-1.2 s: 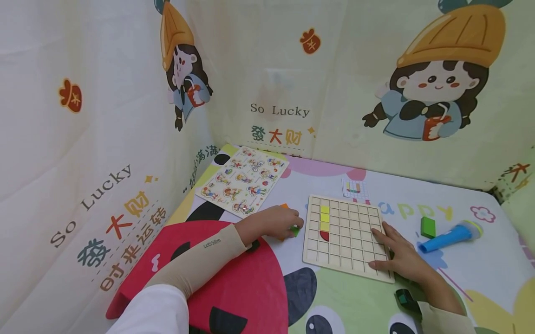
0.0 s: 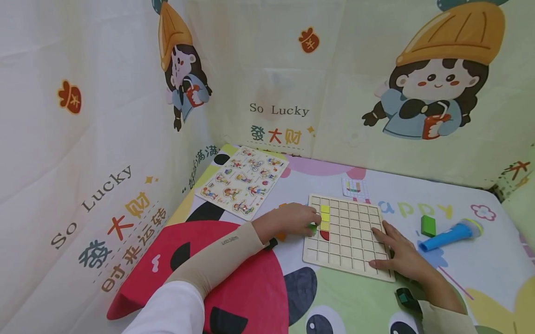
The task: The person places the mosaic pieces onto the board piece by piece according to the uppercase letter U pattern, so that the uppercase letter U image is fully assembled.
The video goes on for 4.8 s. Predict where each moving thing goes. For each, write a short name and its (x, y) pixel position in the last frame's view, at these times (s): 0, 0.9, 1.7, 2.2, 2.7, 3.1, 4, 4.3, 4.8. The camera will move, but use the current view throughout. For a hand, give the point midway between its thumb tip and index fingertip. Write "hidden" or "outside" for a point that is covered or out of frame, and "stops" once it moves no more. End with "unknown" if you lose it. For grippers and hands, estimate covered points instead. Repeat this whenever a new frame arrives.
green square tile: (313, 227) (328, 231) (335, 234) stops
left hand: (317, 233) (333, 239) (339, 242) (339, 243) (339, 244) (339, 245) (326, 235) (313, 229) (291, 223)

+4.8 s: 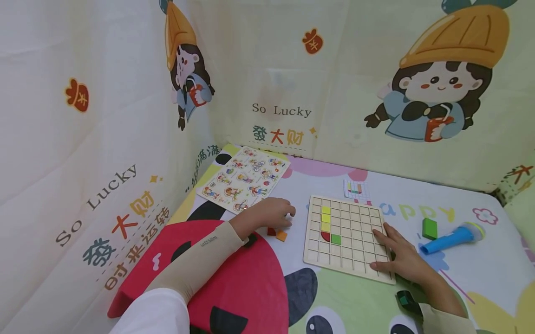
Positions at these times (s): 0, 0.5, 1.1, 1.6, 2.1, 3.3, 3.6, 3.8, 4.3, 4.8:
green square tile: hidden hidden (268, 220) (263, 221) (262, 221) (271, 219) (278, 218) (284, 219) (298, 221) (309, 224)
left hand: (292, 224) (282, 227) (273, 226) (264, 225) (264, 225) (273, 224) (280, 223) (286, 224) (301, 227) (313, 229)

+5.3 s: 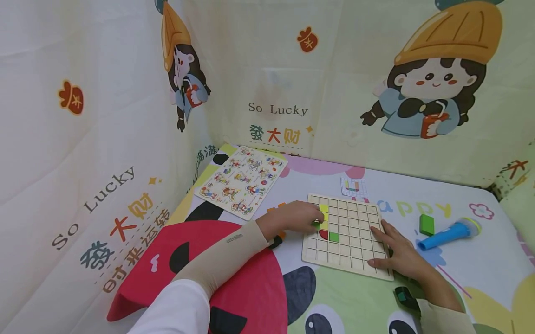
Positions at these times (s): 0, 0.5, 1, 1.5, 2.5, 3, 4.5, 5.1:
green square tile: (317, 225) (328, 227) (338, 233) (343, 235) stops
left hand: (319, 230) (331, 233) (342, 238) (347, 240) (348, 246) (348, 245) (300, 225) (281, 228)

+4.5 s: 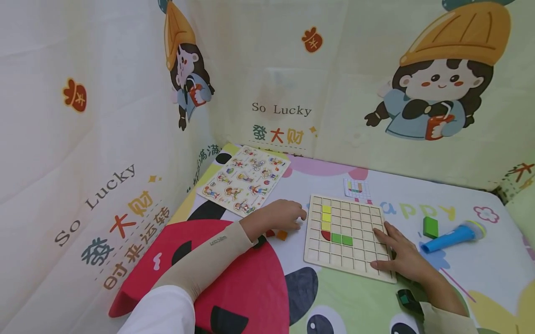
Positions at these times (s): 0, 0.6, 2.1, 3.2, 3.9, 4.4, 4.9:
red quarter-circle tile: (270, 234) (270, 234) (271, 230) (269, 226) (270, 223) (271, 222) (284, 220)
left hand: (303, 226) (283, 229) (270, 229) (268, 230) (269, 230) (272, 227) (284, 226)

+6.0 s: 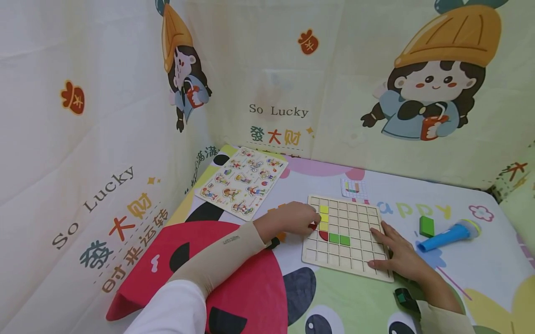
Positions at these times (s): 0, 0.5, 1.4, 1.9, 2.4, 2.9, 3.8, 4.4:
red quarter-circle tile: (313, 225) (325, 229) (345, 236) (355, 239) stops
left hand: (314, 231) (327, 234) (345, 241) (355, 244) (360, 246) (362, 248) (358, 247) (343, 236)

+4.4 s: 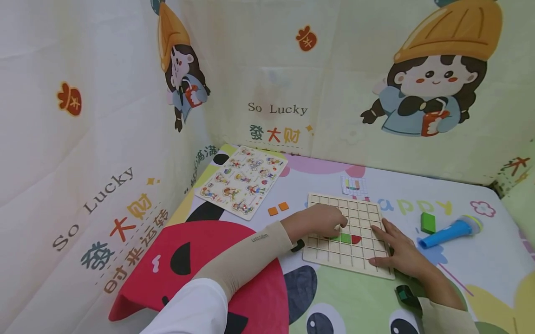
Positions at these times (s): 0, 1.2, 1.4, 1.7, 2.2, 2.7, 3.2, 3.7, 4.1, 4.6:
orange square tile: (280, 234) (280, 234) (280, 234) (280, 234) (280, 235) (281, 235) (281, 235) (282, 234) (286, 230) (301, 229)
left hand: (344, 234) (294, 228) (289, 229) (284, 234) (281, 237) (281, 238) (281, 237) (282, 238) (287, 233) (304, 232)

